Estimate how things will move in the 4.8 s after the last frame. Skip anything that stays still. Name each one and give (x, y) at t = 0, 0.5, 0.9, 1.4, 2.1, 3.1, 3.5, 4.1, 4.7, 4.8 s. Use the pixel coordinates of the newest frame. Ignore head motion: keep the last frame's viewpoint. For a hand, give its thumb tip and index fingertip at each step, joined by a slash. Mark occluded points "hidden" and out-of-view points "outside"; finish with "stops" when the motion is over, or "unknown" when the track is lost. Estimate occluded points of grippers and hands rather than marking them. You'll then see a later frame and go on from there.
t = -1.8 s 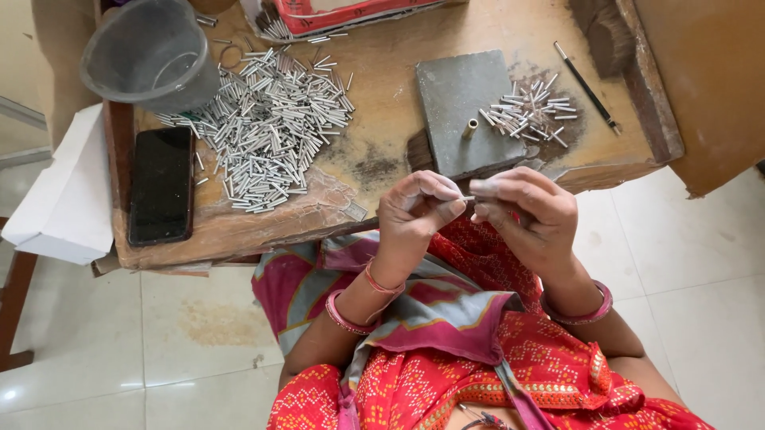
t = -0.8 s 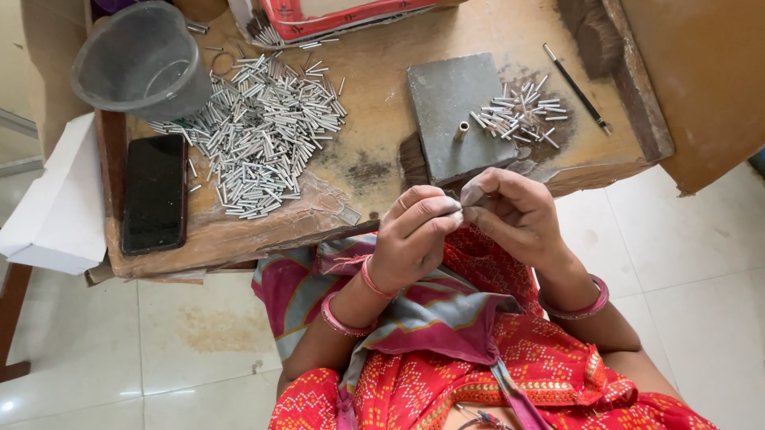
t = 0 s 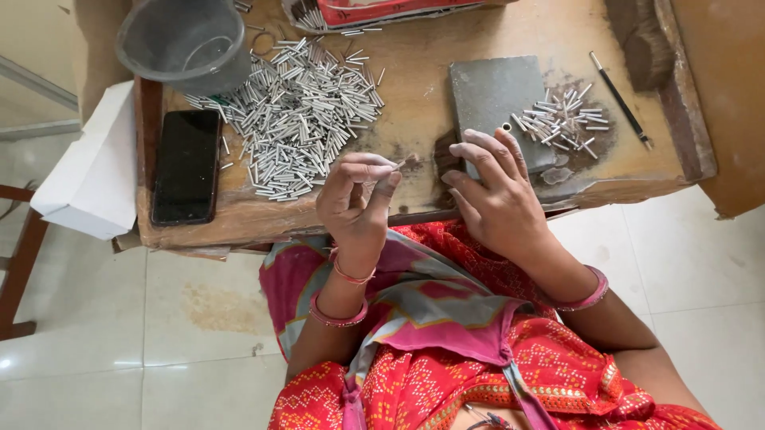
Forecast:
small silver tube: (399, 164) (417, 163) (435, 176) (465, 193) (474, 201) (486, 218) (490, 219) (476, 201) hidden hidden
left hand: (398, 174)/(384, 172) (414, 175)/(401, 171) (430, 182)/(418, 178) (454, 192)/(450, 193) (462, 198)/(457, 202) (480, 210)/(472, 216) (485, 220)/(475, 217) (468, 201)/(457, 209) (443, 188)/(426, 138) (447, 191)/(432, 129)
right hand: (456, 193)/(448, 177) (454, 193)/(446, 180) (452, 181)/(457, 152) (474, 194)/(482, 189) (483, 201)/(493, 197) (494, 218)/(501, 214) (498, 220)/(505, 216) (486, 210)/(487, 199) (592, 91)/(609, 84) (576, 99)/(597, 85)

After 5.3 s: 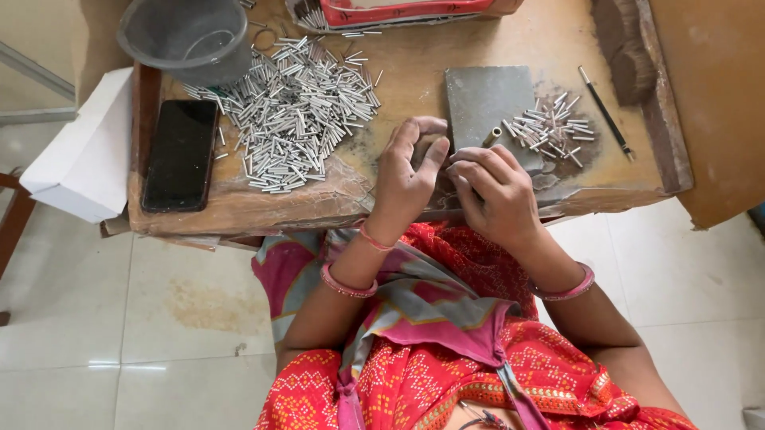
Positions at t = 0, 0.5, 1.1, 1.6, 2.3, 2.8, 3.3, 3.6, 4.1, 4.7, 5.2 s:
small brass cylinder mould: (491, 137) (491, 137) (491, 137) (491, 137) (491, 137) (491, 137) (481, 144) (478, 157) stops
tuft of brown bristles: hidden hidden (447, 170) (479, 213) (484, 206) (499, 185) (496, 187) (496, 185) (494, 152) (488, 153) (487, 151)
left hand: (451, 151)/(444, 128) (439, 161)/(435, 148) (437, 175)/(435, 168) (465, 214)/(474, 203) (483, 210)/(482, 207) (484, 171)/(489, 147) (488, 152)/(480, 139) (482, 163)/(474, 153) stops
right hand: (457, 175)/(454, 166) (446, 174)/(443, 160) (459, 173)/(460, 164) (486, 211)/(481, 210) (484, 221)/(494, 207) (514, 186)/(511, 180) (506, 188)/(503, 183) (509, 186)/(511, 181) (503, 143)/(502, 138) (493, 164)/(491, 133) (497, 165)/(493, 135)

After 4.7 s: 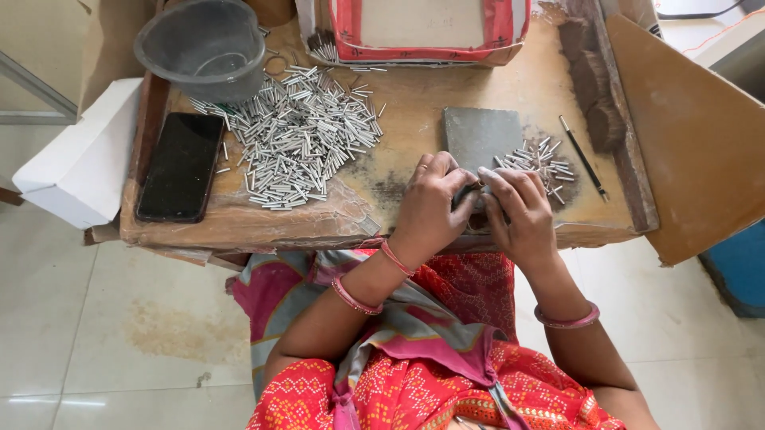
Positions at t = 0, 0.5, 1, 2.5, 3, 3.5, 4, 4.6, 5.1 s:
right hand: (486, 194)/(486, 166) (489, 196)/(487, 169) (489, 190)/(496, 174) (491, 198)/(491, 188) (491, 198)/(493, 190) (493, 200)/(490, 191) (486, 202)/(496, 175) (486, 194)/(486, 171) (479, 190)/(488, 178)

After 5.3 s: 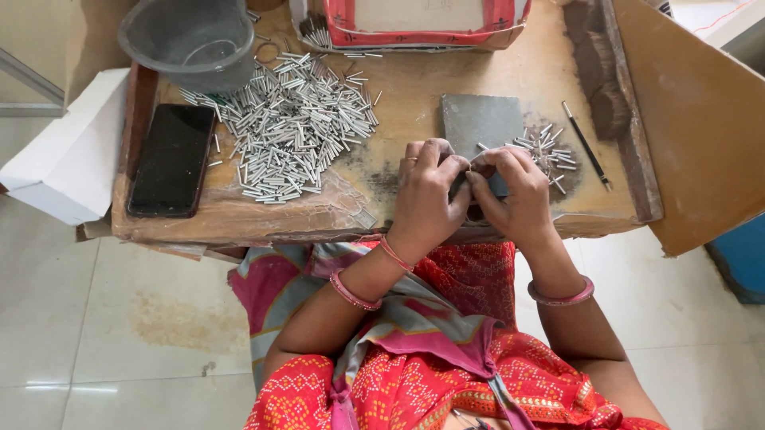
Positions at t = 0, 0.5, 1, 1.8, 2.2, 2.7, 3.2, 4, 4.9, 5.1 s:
tuft of brown bristles: (472, 166) (493, 172) (510, 225) (501, 240) (496, 249) (494, 249) (434, 201) (407, 184) (434, 216) (435, 224)
left hand: (467, 184)/(467, 164) (472, 182)/(467, 160) (507, 233)/(504, 218) (488, 237)/(487, 234) (487, 252)/(498, 242) (486, 251)/(495, 243) (420, 200)/(418, 200) (395, 185)/(392, 182) (431, 219)/(428, 217) (434, 228)/(432, 229)
right hand: (476, 172)/(483, 160) (493, 167)/(501, 164) (526, 220)/(525, 216) (502, 257)/(530, 219) (501, 248)/(509, 243) (496, 248)/(505, 243) (465, 220)/(469, 210) (433, 207)/(433, 197) (435, 228)/(441, 209) (440, 239)/(445, 226)

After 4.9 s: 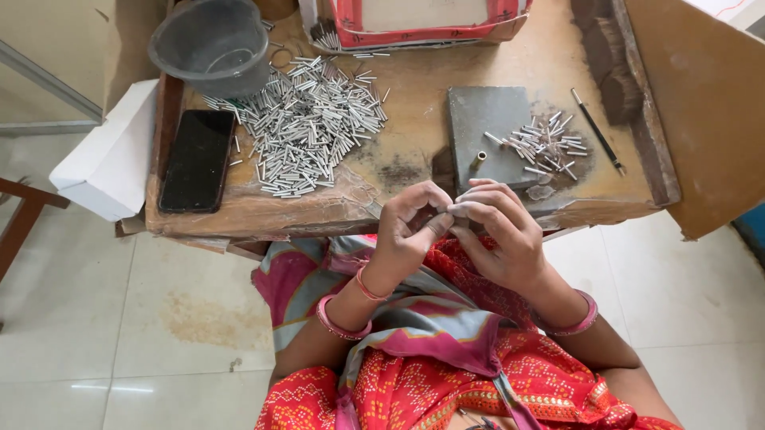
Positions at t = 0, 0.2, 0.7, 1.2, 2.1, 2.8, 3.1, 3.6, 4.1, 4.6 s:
tuft of brown bristles: (451, 214) (452, 221) (466, 218) (466, 220) (467, 224) (464, 224) (462, 225) (461, 223) (469, 222) (472, 227)
small silver tube: hidden hidden hidden hidden hidden hidden hidden hidden (449, 203) (461, 215)
left hand: (449, 216)/(445, 214) (451, 226)/(449, 226) (332, 174)/(316, 166) (326, 170)/(315, 161) (333, 174)/(332, 165) (342, 171)/(339, 159) (343, 171)/(342, 159) (341, 175)/(344, 160) (435, 208)/(444, 200) (465, 234)/(476, 220)
right hand: (452, 225)/(457, 206) (456, 236)/(461, 222) (473, 218)/(478, 214) (474, 218)/(480, 214) (471, 223)/(475, 220) (467, 222)/(470, 220) (467, 223)/(469, 222) (466, 221)/(467, 219) (481, 221)/(482, 217) (485, 229)/(476, 227)

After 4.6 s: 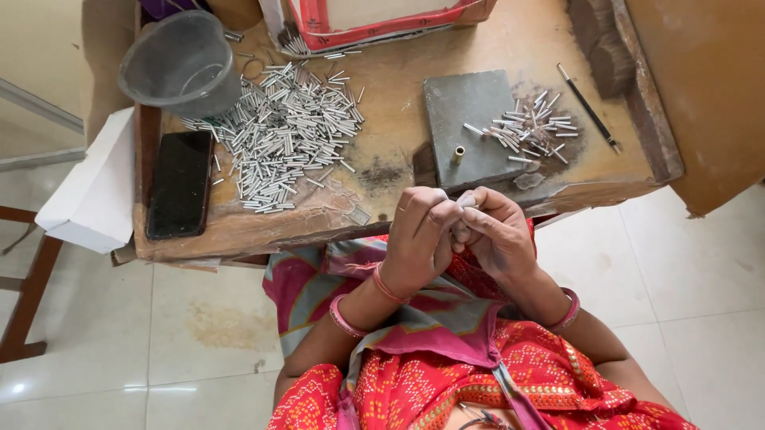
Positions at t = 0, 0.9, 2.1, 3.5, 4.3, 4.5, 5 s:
tuft of brown bristles: (460, 209) (479, 218) (479, 225) (483, 226) (487, 227) (488, 228) (492, 231)
small silver tube: (444, 199) (469, 216) (472, 222) (478, 226) (481, 227) (482, 228) (487, 232)
left hand: (449, 218)/(456, 204) (464, 222)/(455, 218) (471, 227)/(461, 223) (478, 233)/(470, 227) (483, 230)/(477, 227) (485, 232)/(477, 227) (489, 232)/(482, 227)
right hand: (474, 209)/(465, 208) (490, 222)/(488, 218) (493, 223)/(491, 217) (490, 232)/(486, 224) (496, 233)/(492, 225) stops

